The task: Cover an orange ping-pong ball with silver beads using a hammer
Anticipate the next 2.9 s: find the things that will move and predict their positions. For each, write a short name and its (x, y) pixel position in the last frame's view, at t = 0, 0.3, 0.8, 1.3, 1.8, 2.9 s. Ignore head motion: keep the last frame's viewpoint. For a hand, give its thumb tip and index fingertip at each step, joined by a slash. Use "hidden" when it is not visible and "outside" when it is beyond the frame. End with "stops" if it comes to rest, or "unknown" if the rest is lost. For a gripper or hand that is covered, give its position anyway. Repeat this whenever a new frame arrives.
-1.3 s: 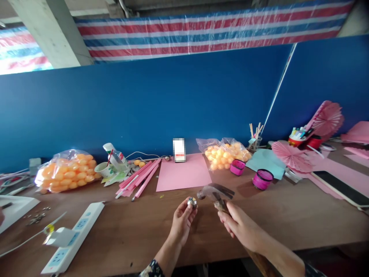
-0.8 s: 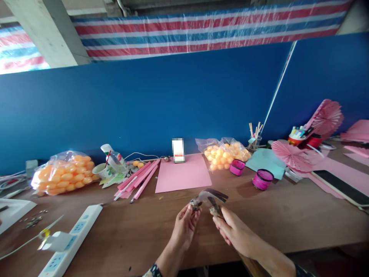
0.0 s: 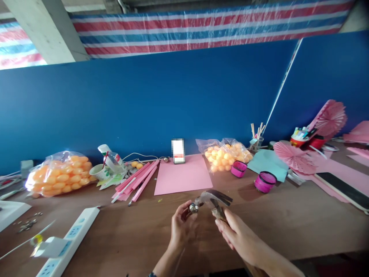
silver-studded ping-pong ball: (194, 208) (192, 207) (191, 208) (194, 207) (194, 209) (198, 215)
left hand: (198, 215)/(191, 203) (190, 210)/(189, 201) (189, 211)/(189, 203) (192, 211)/(192, 206) (195, 213)/(191, 204) (198, 219)/(189, 204)
right hand: (217, 220)/(214, 219) (220, 214)/(219, 222) (220, 217)/(220, 224) (218, 221)/(216, 222) (219, 218)/(216, 218) (219, 217)/(219, 223)

